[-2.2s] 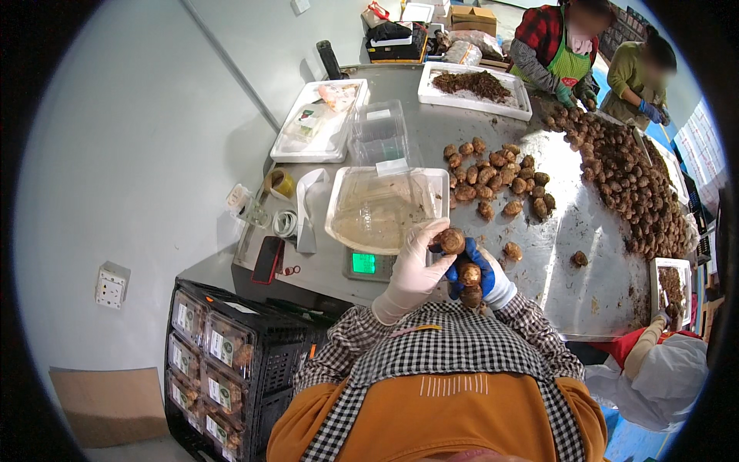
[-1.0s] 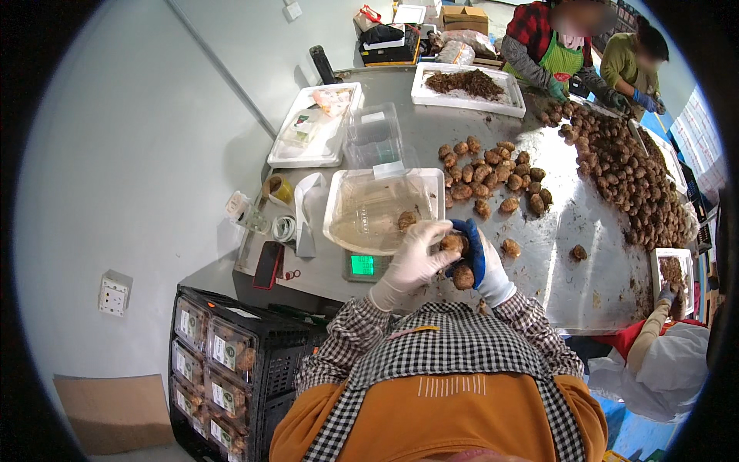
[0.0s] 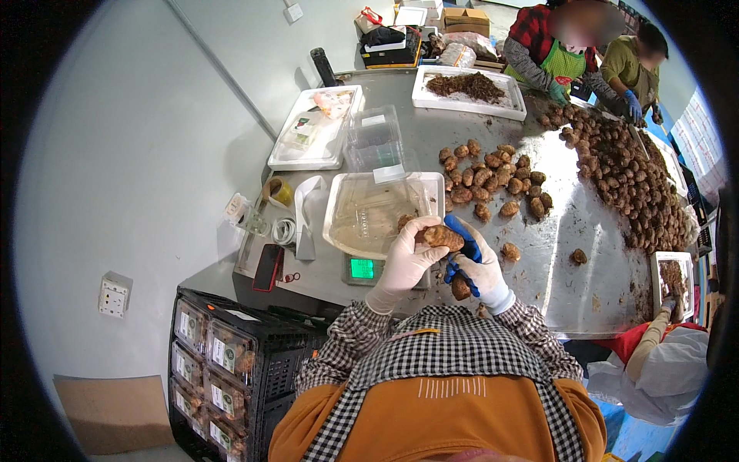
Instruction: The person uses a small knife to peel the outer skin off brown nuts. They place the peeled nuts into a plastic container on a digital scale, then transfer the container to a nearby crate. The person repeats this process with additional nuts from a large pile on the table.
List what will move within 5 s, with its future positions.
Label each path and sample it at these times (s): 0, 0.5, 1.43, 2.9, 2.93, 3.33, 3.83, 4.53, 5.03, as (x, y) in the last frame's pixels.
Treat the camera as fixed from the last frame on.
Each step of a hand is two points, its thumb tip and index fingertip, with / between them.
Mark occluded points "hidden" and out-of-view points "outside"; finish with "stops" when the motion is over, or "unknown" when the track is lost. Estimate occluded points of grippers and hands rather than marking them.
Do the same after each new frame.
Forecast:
long tapered brown taro: (440, 237) (371, 227) stops
round brown taro: (461, 286) (474, 261) (466, 231) (395, 211) stops
oval brown taro: hidden (453, 244) hidden (461, 237) (463, 236) (459, 234) (453, 240) (454, 234) (422, 226)
left hand: (443, 247)/(435, 218) (455, 260)/(446, 231) (426, 230)/(436, 226) (426, 236)/(429, 229) (433, 238)/(437, 233) (457, 239)/(457, 227) (460, 248)/(454, 226) (447, 235)/(455, 224) (425, 236)/(414, 219)
right hand: (458, 251)/(453, 219) (493, 221)/(472, 215) (483, 240)/(454, 223) (464, 251)/(467, 216) (467, 251)/(469, 215) (476, 251)/(479, 213) (479, 239)/(481, 233) (482, 242)/(481, 224) (467, 255)/(474, 263)

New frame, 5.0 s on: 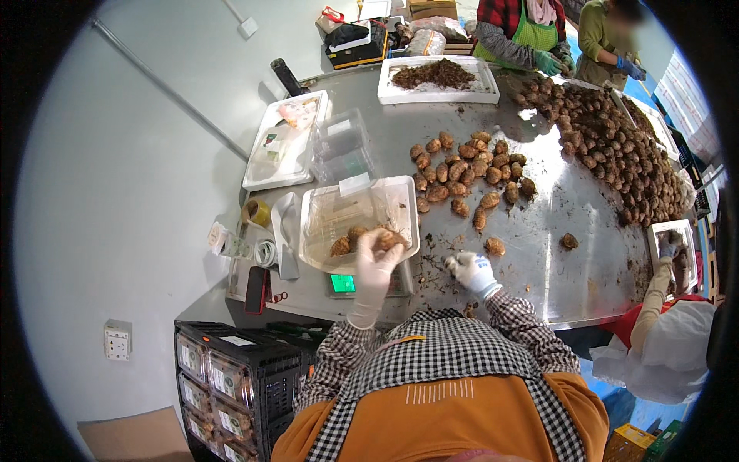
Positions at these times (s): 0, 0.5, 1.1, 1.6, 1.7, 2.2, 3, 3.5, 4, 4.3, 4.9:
oval brown taro: (460, 208) (458, 205) (448, 234) (428, 243) (426, 244) (411, 245) (418, 245) (431, 253) (435, 257) (421, 262) (437, 246)
oval brown taro: (490, 200) (482, 191) (465, 215) (430, 273) (432, 275) (436, 275) (434, 274) (438, 277) (437, 279) (427, 285) (435, 274)
elongated brown taro: (479, 218) (475, 232) (471, 248) (454, 279) (458, 281) (458, 289) (455, 282) (460, 284) (458, 286) (453, 292) (454, 279)
left hand: (397, 247)/(385, 231) (374, 237)/(366, 224) (391, 235)/(393, 228) (419, 230)/(435, 226) (413, 231)/(434, 226) (412, 240)/(416, 219) (426, 250)/(421, 219) (434, 261)/(437, 227) (437, 241)/(431, 232) (419, 230)/(423, 228) (425, 244)/(423, 240)
right hand: (449, 256)/(458, 262) (451, 213)/(469, 191) (474, 202)/(442, 217) (439, 265)/(437, 227) (445, 257)/(436, 235) (445, 254)/(435, 247) (444, 250)/(435, 243) (448, 257)/(433, 243) (449, 246)/(431, 249) (439, 266)/(427, 256) (454, 239)/(441, 229)

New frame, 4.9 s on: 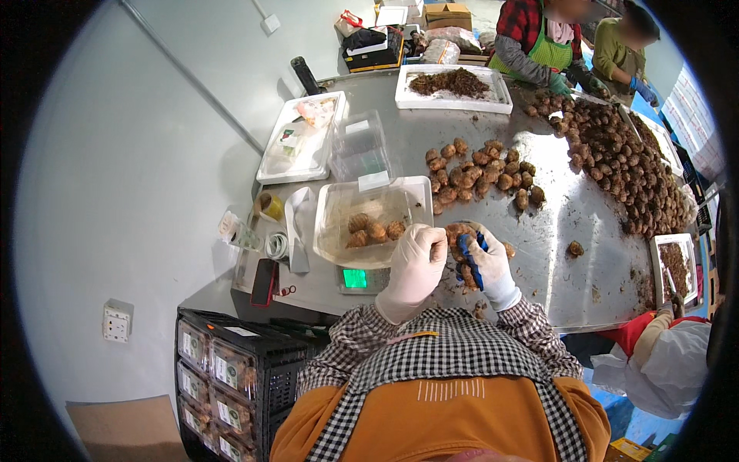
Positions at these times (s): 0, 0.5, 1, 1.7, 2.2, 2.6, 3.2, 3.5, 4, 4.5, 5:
oval brown taro: (458, 236) (464, 233) (454, 241) (434, 236) (428, 232) (431, 232) (428, 237) (433, 235) (426, 243) (420, 247) (420, 230)
left hand: (442, 239)/(441, 234) (451, 262)/(451, 261) (456, 248)/(453, 217) (441, 251)/(433, 218) (439, 241)/(435, 224) (421, 233)/(442, 228) (418, 232)/(440, 234) (422, 229)/(438, 235) (416, 226)/(435, 244) (411, 223)/(430, 241) (407, 216)/(438, 229)
right hand: (469, 236)/(456, 227) (459, 262)/(455, 236) (476, 232)/(450, 241) (455, 246)/(455, 225) (455, 248)/(452, 235) (456, 240)/(456, 224) (459, 237)/(456, 226) (453, 243)/(451, 227) (450, 248)/(448, 240) stops

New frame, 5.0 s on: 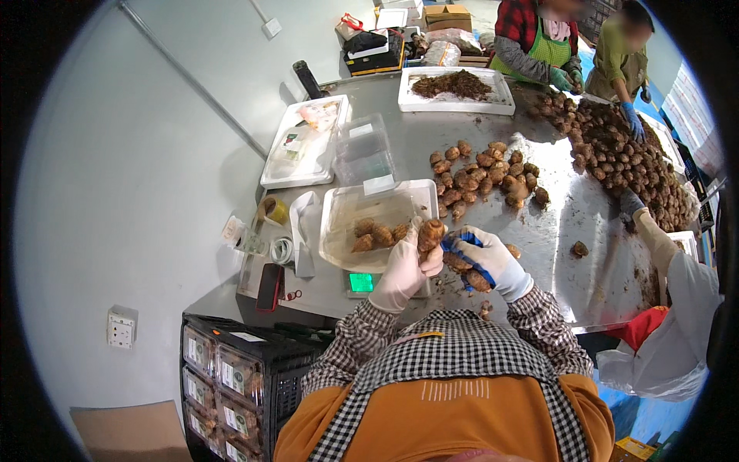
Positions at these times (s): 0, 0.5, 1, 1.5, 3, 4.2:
oval brown taro: (431, 234) (398, 216) stops
oval brown taro: (457, 262) (465, 237) (450, 235) (448, 235) (377, 219) (377, 219)
elongated brown taro: (477, 280) (489, 262) (485, 267) (479, 282) (477, 245) (440, 242)
left hand: (413, 220)/(445, 232) (425, 228)/(433, 222) (431, 228)/(449, 227) (453, 249)/(442, 215) (481, 264)/(470, 225) (423, 221)/(438, 235)
right hand: (455, 247)/(450, 243) (482, 227)/(457, 226) (469, 255)/(466, 219) (473, 243)/(455, 246) (499, 212)/(474, 204) (464, 251)/(458, 234)

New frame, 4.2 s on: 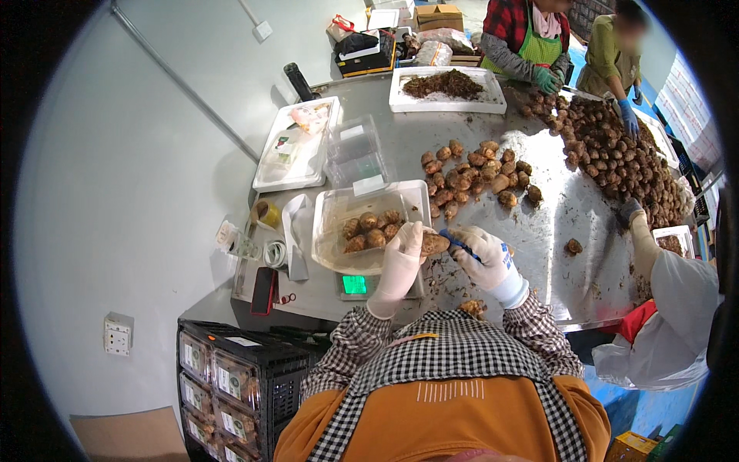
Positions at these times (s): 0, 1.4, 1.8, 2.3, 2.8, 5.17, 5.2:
elongated brown taro: (432, 244) (401, 249) (424, 263) (420, 260) (431, 264) hidden hidden
brown taro with pale tip: hidden (442, 246) (457, 225) (438, 236) (443, 235) hidden hidden
light brown taro: (507, 251) (507, 251) (507, 251) (507, 251) (507, 251) (439, 234) (439, 235)
left hand: (415, 223)/(430, 236) (390, 224)/(401, 235) (424, 231)/(427, 225) (415, 226)/(433, 235) (418, 227)/(442, 239) (423, 230)/(444, 227) (422, 230)/(443, 225)
right hand: (457, 252)/(450, 236) (444, 256)/(442, 242) (465, 241)/(458, 213) (454, 254)/(452, 213) (450, 249)/(451, 220) (476, 261)/(471, 236) (474, 270)/(467, 250)

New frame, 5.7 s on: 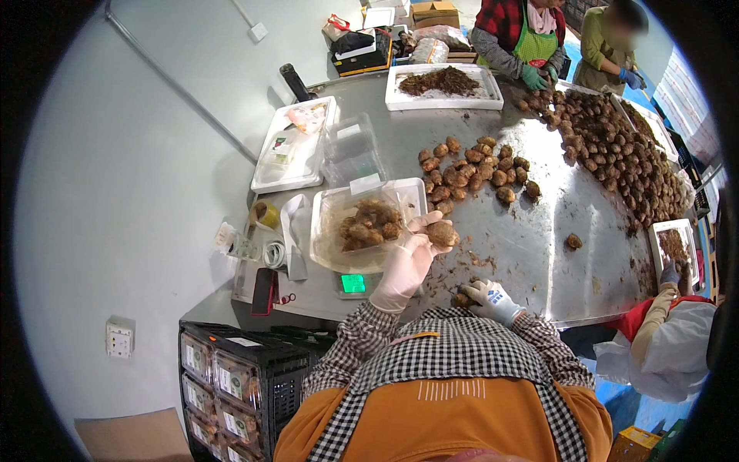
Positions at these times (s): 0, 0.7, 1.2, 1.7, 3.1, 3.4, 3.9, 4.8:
light brown taro: (441, 234) (435, 258) (433, 267) (428, 264) hidden hidden hidden hidden
golden brown taro: (463, 299) (456, 234) (464, 227) (463, 228) hidden hidden hidden hidden
left hand: (422, 236)/(437, 215) (428, 230)/(438, 225) (433, 237)/(443, 226) (427, 232)/(436, 223) (360, 208)/(347, 201) (297, 220)/(283, 213) (265, 255)/(258, 244) (296, 246)/(300, 234)
right hand: (467, 304)/(467, 292) (464, 247)/(460, 212) (480, 232)/(463, 198) (488, 220)/(458, 198) (472, 225)/(462, 216) (480, 227)/(480, 215) (476, 216)/(486, 189) (472, 201)/(476, 189)

